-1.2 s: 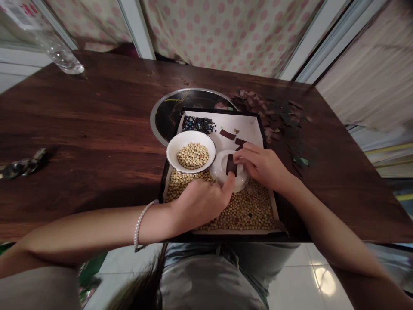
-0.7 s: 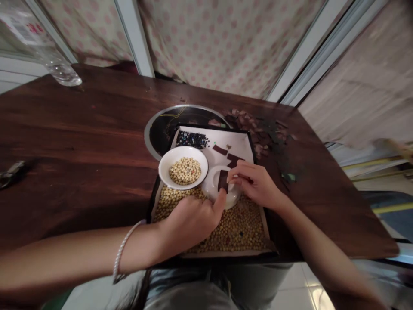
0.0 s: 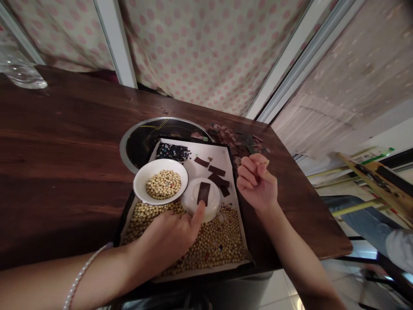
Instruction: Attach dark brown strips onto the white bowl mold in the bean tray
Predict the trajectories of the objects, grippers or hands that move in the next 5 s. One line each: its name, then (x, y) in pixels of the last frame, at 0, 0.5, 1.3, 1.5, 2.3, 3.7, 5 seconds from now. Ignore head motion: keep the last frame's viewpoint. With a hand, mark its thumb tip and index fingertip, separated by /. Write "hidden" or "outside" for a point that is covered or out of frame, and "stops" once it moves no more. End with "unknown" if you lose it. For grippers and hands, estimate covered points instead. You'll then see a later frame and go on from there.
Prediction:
small thin stick tool: (264, 164) (258, 171) (211, 192) (210, 191) (212, 188) hidden (243, 178)
right hand: (262, 165)/(264, 166) (255, 168)/(253, 177) (208, 194)/(207, 196) (208, 194)/(207, 196) (208, 192)/(206, 195) (209, 195)/(207, 197) (234, 177)/(239, 184)

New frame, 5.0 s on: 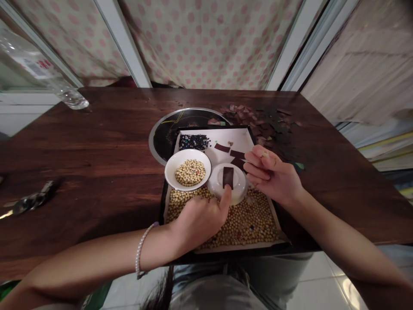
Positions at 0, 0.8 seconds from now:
small thin stick tool: (268, 156) (241, 180)
right hand: (257, 156)/(262, 163) (232, 180)/(227, 180)

